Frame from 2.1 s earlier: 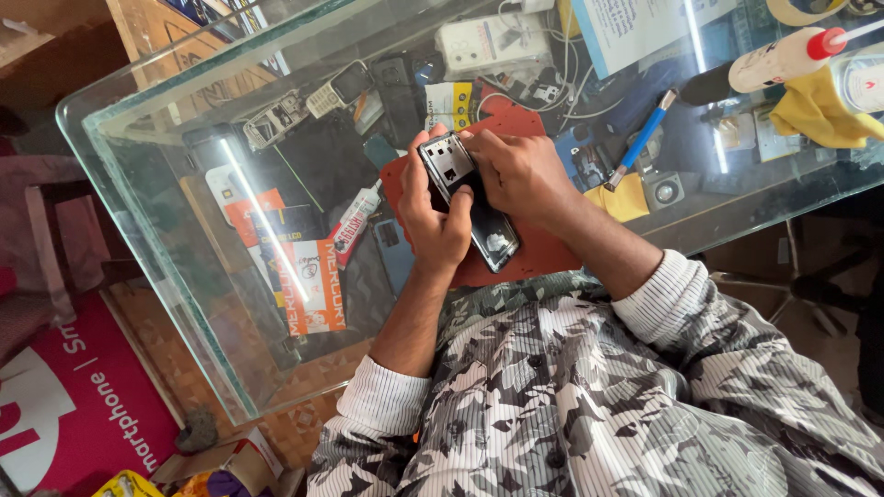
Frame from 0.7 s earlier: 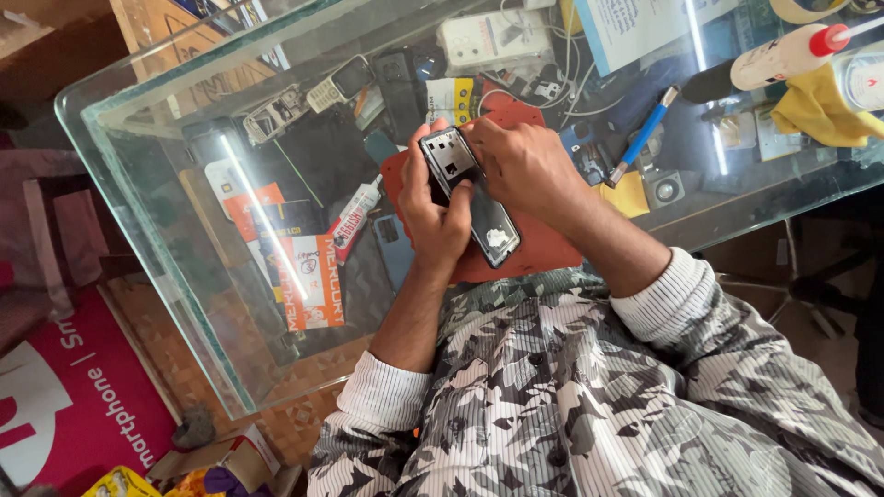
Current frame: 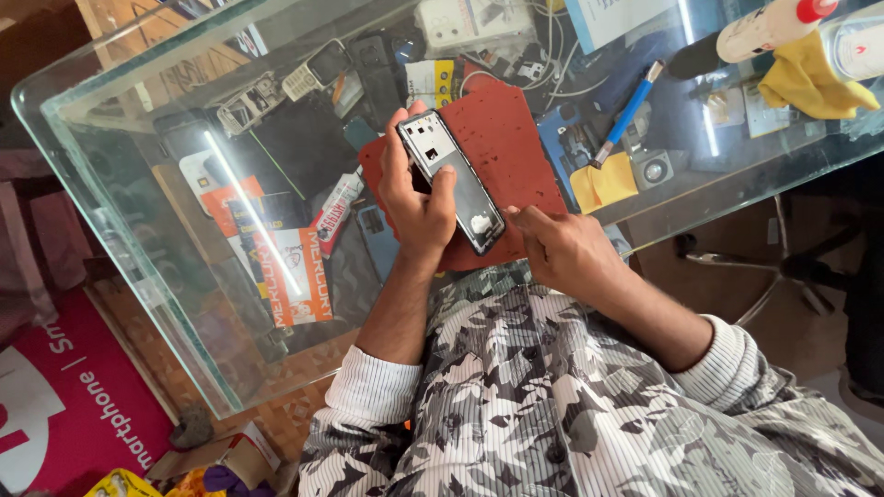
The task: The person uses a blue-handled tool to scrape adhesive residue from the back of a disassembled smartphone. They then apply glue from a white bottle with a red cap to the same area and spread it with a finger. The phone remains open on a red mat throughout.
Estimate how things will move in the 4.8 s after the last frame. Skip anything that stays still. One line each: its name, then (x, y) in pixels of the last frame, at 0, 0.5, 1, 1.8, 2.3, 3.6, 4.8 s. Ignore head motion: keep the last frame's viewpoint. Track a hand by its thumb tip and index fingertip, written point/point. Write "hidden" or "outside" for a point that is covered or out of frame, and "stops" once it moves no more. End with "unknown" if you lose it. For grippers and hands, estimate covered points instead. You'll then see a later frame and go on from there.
right hand: (529, 232)/(514, 216) (527, 240)/(511, 218) (531, 240)/(520, 225) (527, 244)/(512, 215) (524, 233)/(508, 207) (483, 176)/(495, 175) (523, 237)/(508, 212)

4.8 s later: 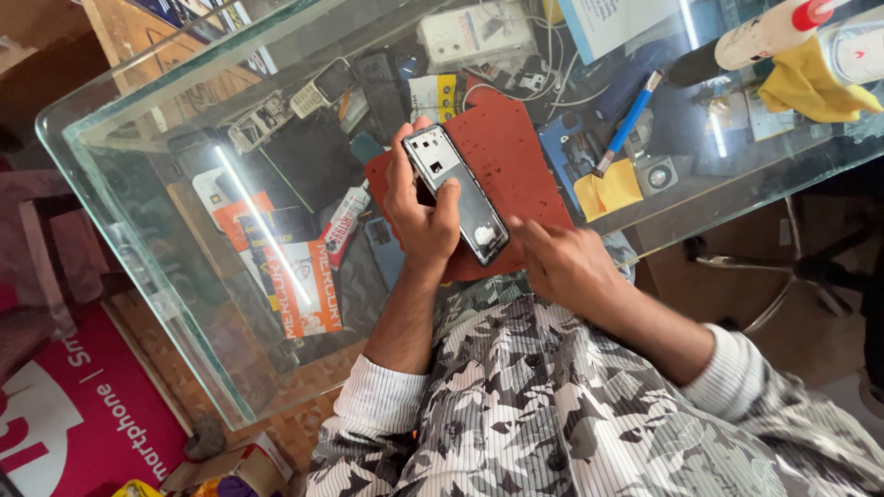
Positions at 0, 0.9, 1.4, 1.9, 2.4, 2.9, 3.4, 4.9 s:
right hand: (528, 246)/(513, 221) (485, 169)/(479, 156) (471, 145)/(463, 131) (483, 168)/(487, 157) (502, 196)/(494, 178) (526, 229)/(514, 216) (487, 176)/(482, 162) (466, 146)/(456, 127)

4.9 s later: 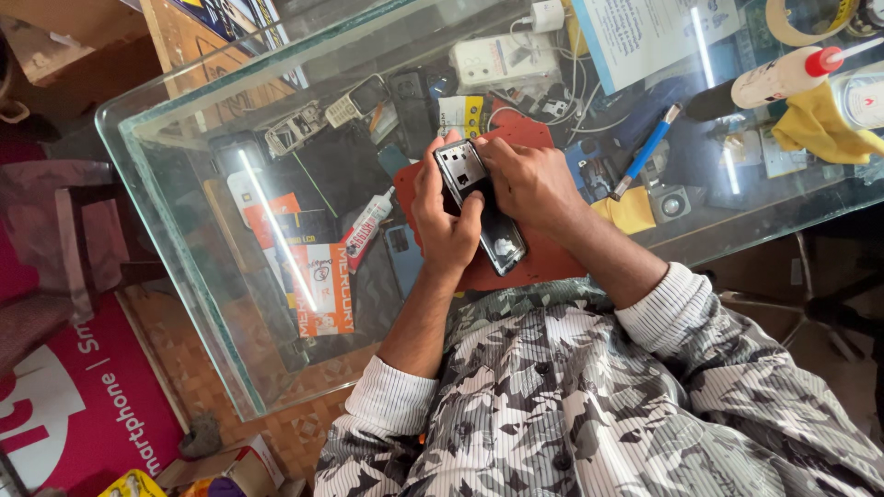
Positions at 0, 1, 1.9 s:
disassembled smartphone frame: (481, 206) (462, 218) (460, 258)
left hand: (473, 194)/(440, 138) (461, 206)/(420, 183) (474, 257)/(430, 219)
right hand: (488, 163)/(480, 145) (525, 239)/(509, 214) (534, 242)/(525, 225)

